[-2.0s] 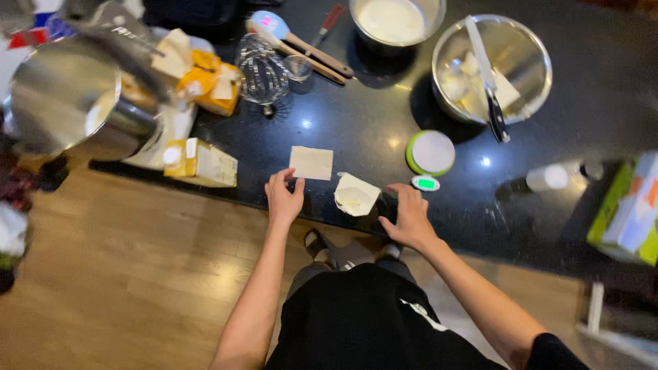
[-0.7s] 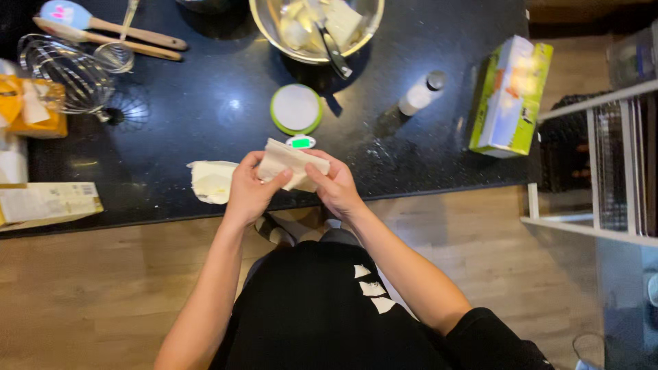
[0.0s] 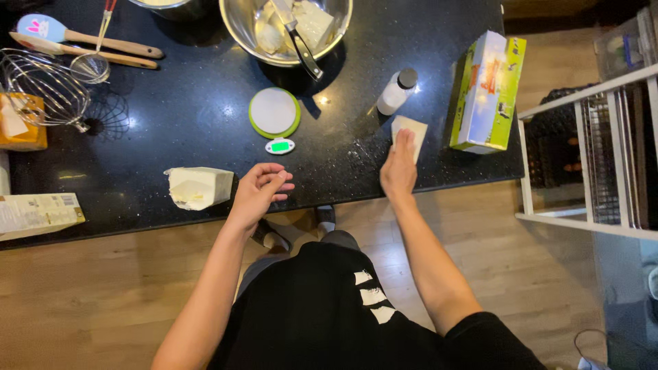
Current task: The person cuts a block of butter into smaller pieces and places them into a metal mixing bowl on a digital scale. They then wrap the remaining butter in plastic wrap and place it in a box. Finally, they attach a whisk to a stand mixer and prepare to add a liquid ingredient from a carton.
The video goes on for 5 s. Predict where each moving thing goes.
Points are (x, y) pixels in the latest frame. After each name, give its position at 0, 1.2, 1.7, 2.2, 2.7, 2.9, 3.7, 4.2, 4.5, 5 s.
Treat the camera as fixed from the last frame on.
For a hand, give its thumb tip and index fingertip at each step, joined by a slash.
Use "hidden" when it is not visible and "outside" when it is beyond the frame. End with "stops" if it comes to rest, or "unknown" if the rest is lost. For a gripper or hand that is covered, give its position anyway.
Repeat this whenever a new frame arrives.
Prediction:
folded beige paper napkin: (410, 136) (372, 163) (358, 159) (401, 143) (309, 189) (320, 189) (365, 150) (346, 135) (305, 156) (298, 178)
left hand: (283, 174)/(282, 169) (270, 178)/(273, 178) (278, 181)/(280, 179) (275, 187)/(277, 187) (265, 186)/(268, 185) (261, 185)/(265, 186) (260, 186)/(264, 187) (265, 192)/(267, 191) (273, 190)/(272, 188) (204, 193)/(204, 187)
right hand: (391, 148)/(400, 129) (384, 155)/(387, 143) (361, 173)/(355, 158) (407, 156)/(402, 143) (317, 203)/(309, 191) (325, 187)/(326, 173) (370, 160)/(364, 152) (357, 141)/(345, 133) (316, 165)/(303, 155) (305, 196)/(292, 180)

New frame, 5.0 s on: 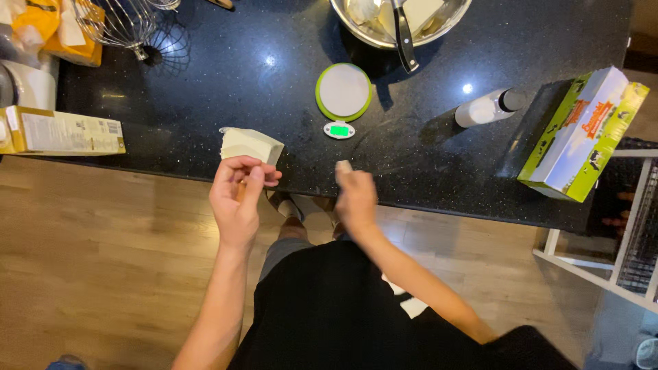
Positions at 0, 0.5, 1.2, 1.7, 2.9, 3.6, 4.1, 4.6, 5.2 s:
folded beige paper napkin: (343, 168) (448, 174) hidden hidden hidden hidden outside outside hidden
large butter block: (250, 146) (250, 146) (250, 146) (256, 129) outside outside outside stops
small white bottle with black cap: (487, 108) (487, 108) (410, 99) (94, 251) outside outside outside outside outside
left hand: (258, 170)/(258, 163) (398, 158)/(396, 146) (425, 117)/(406, 82) (109, 248)/(71, 251) outside outside outside outside outside
right hand: (346, 188)/(338, 169) (446, 182)/(448, 185) (382, 174)/(375, 167) (253, 162)/(268, 106) outside outside outside outside outside

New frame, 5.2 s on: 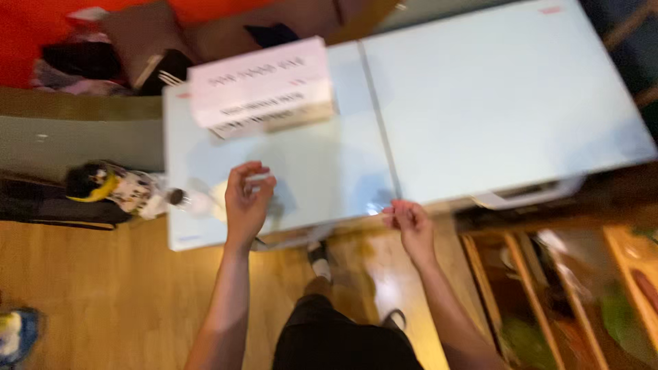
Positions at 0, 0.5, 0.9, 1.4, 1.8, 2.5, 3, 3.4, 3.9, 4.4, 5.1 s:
large butter block: (220, 199) (220, 199) (220, 199) (220, 199) (220, 199) (220, 199) (220, 199) (220, 199) (226, 206) (316, 225) (341, 185)
M Wrap box with plastic wrap roll: (263, 89) (268, 92) (263, 86) (319, 112) stops
clear sheet of plastic wrap: hidden hidden hidden (301, 103) (314, 124) (295, 56) (327, 186) stops
left hand: (269, 182)/(256, 169) (184, 96)/(187, 112) (211, 109)/(200, 111) (257, 144)/(250, 147) (268, 151)/(263, 156) (196, 82)/(203, 88) (295, 237)/(296, 249) (274, 246)/(268, 247) (238, 251)/(230, 243) (266, 254)/(261, 248) (329, 215)/(314, 200)
right hand: (401, 208)/(394, 205) (347, 79)/(358, 83) (317, 69)/(328, 69) (373, 113)/(392, 119) (375, 130)/(388, 136) (427, 40)/(420, 45) (398, 214)/(402, 221) (348, 243)/(351, 243) (240, 229)/(246, 182) (328, 231)/(330, 217) (368, 181)/(334, 188)

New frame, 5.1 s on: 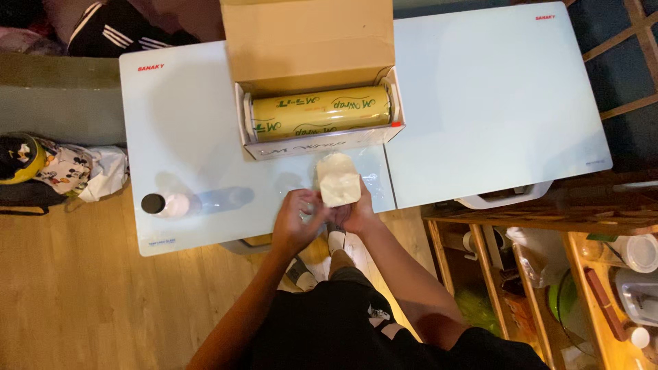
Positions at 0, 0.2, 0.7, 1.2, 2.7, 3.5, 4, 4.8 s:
large butter block: (338, 181) (338, 180) (339, 177) (336, 178) (337, 178) (337, 183) (335, 161) (338, 160)
clear sheet of plastic wrap: (368, 179) (368, 179) (364, 171) (361, 174) (341, 171) (330, 185) (332, 182) (338, 178)
left hand: (325, 211)/(309, 196) (341, 201)/(321, 187) (340, 202)/(322, 191) (337, 203)/(321, 191) (340, 202)/(322, 189) (335, 205)/(320, 191) (299, 177)/(276, 157) (321, 148)/(315, 150)
right hand: (359, 174)/(324, 180) (364, 179)/(337, 195) (396, 130)/(396, 124) (379, 130)/(380, 121) (367, 138)/(368, 141) (344, 212)/(359, 190) (352, 184)/(375, 151) (361, 161)/(361, 160)

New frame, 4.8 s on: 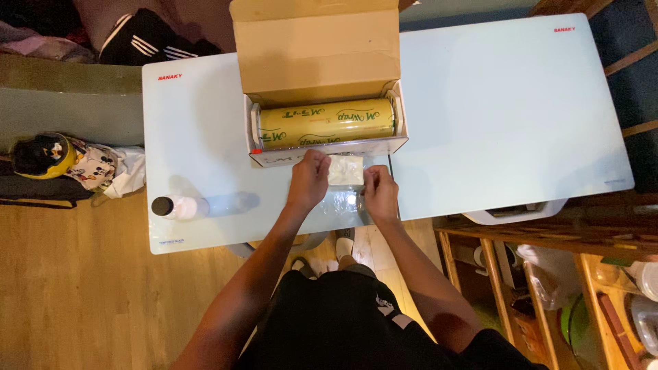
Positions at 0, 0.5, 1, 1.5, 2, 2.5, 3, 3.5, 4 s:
large butter block: (345, 171) (343, 171) (343, 166) (342, 170) (343, 170) (324, 174) stops
M Wrap box with plastic wrap roll: (326, 115) (326, 115) (326, 115) (326, 115) (326, 115) (322, 115) (385, 112) (441, 76) (495, 42)
clear sheet of plastic wrap: (344, 188) (341, 195) (343, 180) (342, 177) (343, 170) hidden hidden hidden hidden
left hand: (328, 158)/(323, 160) (320, 205)/(301, 191) (318, 169)/(325, 184) (331, 213)/(317, 180) (342, 190)/(331, 160) (263, 165)/(243, 158) (293, 116)/(309, 117) (414, 75)/(410, 48) (131, 284)/(143, 269)
right hand: (368, 172)/(369, 171) (372, 196)/(384, 186) (373, 173)/(373, 182) (371, 190)/(376, 167) (363, 194)/(360, 153) (388, 23)/(418, 14) (470, 63)/(452, 79) unknown

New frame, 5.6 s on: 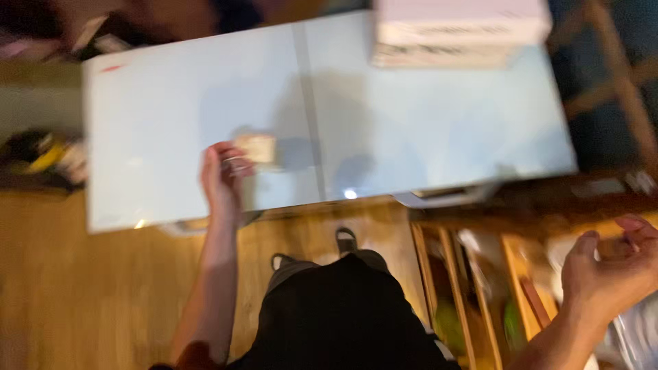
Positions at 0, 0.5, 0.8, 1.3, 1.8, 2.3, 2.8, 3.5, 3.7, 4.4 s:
white paper tissue: hidden hidden hidden outside (622, 127) (381, 150) (364, 115) (316, 137) (305, 126) (339, 146)
left hand: (209, 151)/(227, 147) (58, 224)/(116, 172) (69, 216)/(129, 175) (143, 182)/(260, 140) (273, 114)/(387, 102) (239, 128)/(337, 84) (242, 144)/(308, 107) (263, 139)/(280, 106) (266, 136)/(318, 111) (320, 137)/(239, 102)
right hand: (611, 228)/(617, 227) (268, 158)/(270, 107) (283, 161)/(294, 106) outside (578, 139)/(595, 148) (397, 111)/(412, 114) (370, 113)/(373, 104) (335, 137)/(317, 122) (320, 135)/(306, 118) (366, 131)/(348, 119)

